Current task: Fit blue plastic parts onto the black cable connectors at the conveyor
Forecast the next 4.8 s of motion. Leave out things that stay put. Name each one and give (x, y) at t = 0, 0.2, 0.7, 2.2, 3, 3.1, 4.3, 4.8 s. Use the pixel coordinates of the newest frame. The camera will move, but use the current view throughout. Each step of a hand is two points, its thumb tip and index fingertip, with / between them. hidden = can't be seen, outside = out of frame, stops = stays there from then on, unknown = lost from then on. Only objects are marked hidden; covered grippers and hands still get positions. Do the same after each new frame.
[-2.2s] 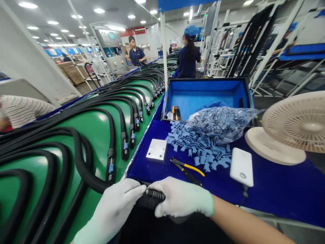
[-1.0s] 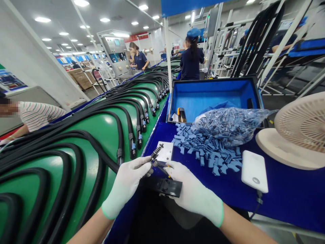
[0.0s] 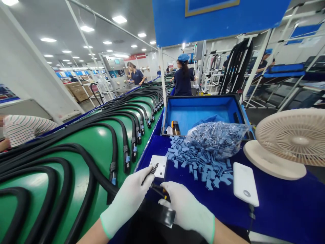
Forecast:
yellow-handled pliers: hidden (161, 192) (189, 189) (186, 190) stops
black hose with connector: (87, 159) (87, 160) (82, 163) (97, 153) (103, 135) (103, 134) (97, 133) (97, 133)
black hose with connector: hidden hidden hidden hidden (101, 152) (101, 152) (95, 157) (63, 164)
small blue plastic part: hidden hidden hidden hidden (167, 161) (164, 163) (115, 179) (115, 179)
left hand: (154, 174)/(156, 167) (154, 175)/(155, 168) (152, 171)/(155, 163) (130, 175)/(132, 170) unknown

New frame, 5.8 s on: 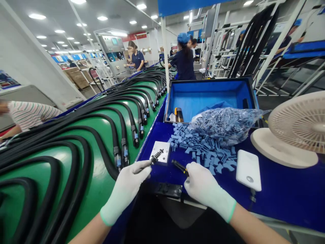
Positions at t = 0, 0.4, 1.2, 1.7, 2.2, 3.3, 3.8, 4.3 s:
yellow-handled pliers: (183, 169) (179, 172) (170, 177) (170, 174) (189, 172) stops
black hose with connector: (97, 139) (93, 138) (99, 137) (107, 141) (107, 139) (106, 134) (105, 108) (111, 110)
small blue plastic part: hidden hidden hidden hidden hidden hidden (192, 151) (159, 147)
left hand: (152, 168)/(153, 162) (150, 164)/(153, 160) (161, 161)/(161, 153) (163, 160)/(162, 152) (167, 175)/(174, 169) (139, 166)/(140, 162) (152, 129)/(151, 126) (155, 132)/(154, 130)

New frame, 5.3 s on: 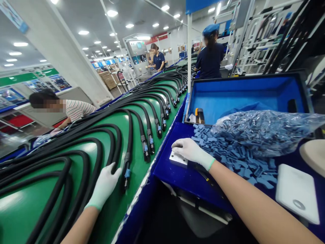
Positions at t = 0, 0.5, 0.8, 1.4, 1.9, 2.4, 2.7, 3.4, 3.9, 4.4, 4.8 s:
yellow-handled pliers: (207, 179) (207, 179) (207, 179) (205, 172) (191, 175) (188, 175) (192, 176) (200, 167) (216, 177) stops
black hose with connector: (117, 134) (101, 144) (97, 129) (126, 138) (124, 133) (125, 134) (126, 133) (131, 130) (140, 135) (139, 140) (139, 141)
left hand: (122, 170)/(118, 167) (90, 176)/(95, 172) (103, 148)/(110, 143) (171, 178)/(174, 174) (172, 161)/(171, 154) (175, 165)/(175, 157) (182, 155)/(186, 150) (181, 151)/(181, 142) (189, 173)/(195, 168) (195, 182)/(205, 173) (191, 177)/(193, 177)
right hand: (175, 150)/(173, 150) (150, 183)/(147, 177) (130, 225)/(131, 185) (207, 190)/(209, 184) (192, 188)/(185, 182) (196, 183)/(183, 178) (196, 181)/(188, 173) (208, 177)/(196, 166) (198, 185)/(197, 171) (201, 197)/(200, 177) (203, 186)/(205, 169)

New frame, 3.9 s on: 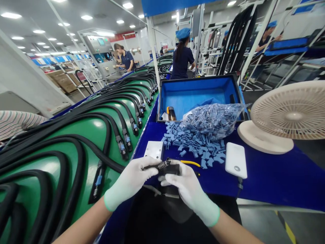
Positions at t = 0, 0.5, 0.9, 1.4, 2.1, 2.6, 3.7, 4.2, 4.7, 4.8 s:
black hose with connector: (89, 143) (87, 149) (86, 149) (89, 131) (91, 116) (98, 119) (93, 129) stops
black hose with connector: hidden hidden hidden hidden hidden hidden (93, 146) (85, 142) (69, 132) (95, 142)
small blue plastic part: hidden hidden hidden hidden (161, 156) (146, 145) (103, 185) (103, 185) hidden hidden
left hand: (157, 170)/(162, 163) (162, 177)/(170, 166) (159, 173)/(161, 172) unknown
right hand: (164, 178)/(165, 166) (167, 188)/(166, 171) (168, 177)/(169, 162) (186, 153)/(183, 154) (160, 159)/(157, 158) (145, 149)/(151, 150) (148, 150)/(146, 150) (138, 168)/(134, 169) (126, 232)/(121, 212) (141, 230)/(137, 214)

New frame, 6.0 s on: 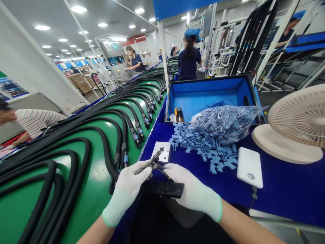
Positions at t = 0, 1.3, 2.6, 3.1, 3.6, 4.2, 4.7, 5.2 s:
yellow-handled pliers: (166, 174) (181, 159) (193, 168) stops
black hose with connector: (105, 141) (106, 138) (100, 141) (100, 100) (113, 106) (113, 105) (114, 120) (114, 120)
black hose with connector: hidden hidden hidden hidden hidden (84, 138) (87, 147) (49, 152)
small blue plastic part: hidden hidden hidden hidden (167, 148) (142, 147) (112, 185) (112, 185)
left hand: (152, 168)/(153, 162) (158, 155)/(160, 145) (155, 173)/(160, 173) (149, 133)/(148, 129) (155, 132)/(154, 130) (138, 134)/(139, 137) (77, 227)/(75, 225) (34, 183)/(47, 186)
right hand: (167, 188)/(159, 187) (190, 174)/(182, 160) (172, 193)/(172, 172) (188, 151)/(187, 151) (169, 151)/(165, 148) (151, 152)/(156, 151) (156, 151)/(155, 152) (135, 183)/(132, 175)

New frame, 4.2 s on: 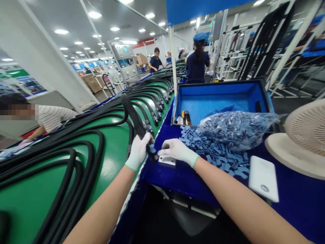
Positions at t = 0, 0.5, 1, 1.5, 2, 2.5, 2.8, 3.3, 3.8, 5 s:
yellow-handled pliers: (202, 173) (202, 173) (202, 173) (202, 173) (193, 165) (176, 174) (177, 177) (180, 174) (187, 171) (215, 173)
black hose with connector: (125, 105) (125, 119) stops
black hose with connector: (99, 136) (99, 144) (68, 146) (109, 153) (114, 141) (119, 138) (119, 139) (124, 139) (127, 136) (125, 139)
small blue plastic part: (152, 148) (123, 181) stops
left hand: (148, 135)/(149, 137) (88, 220)/(85, 218) (55, 174)/(64, 178) (134, 185)/(140, 178) (158, 168)/(160, 164) (160, 163)/(163, 159) (161, 164)/(165, 163) (171, 160)/(173, 155) (174, 157)/(173, 150) (174, 182)/(175, 183)
right hand: (160, 154)/(165, 152) (165, 153)/(163, 153) (145, 183)/(142, 174) (156, 212)/(149, 201) (201, 176)/(200, 176) (174, 185)/(167, 183) (175, 184)/(169, 182) (179, 185)/(175, 176) (188, 179)/(185, 173) (186, 185)/(191, 172)

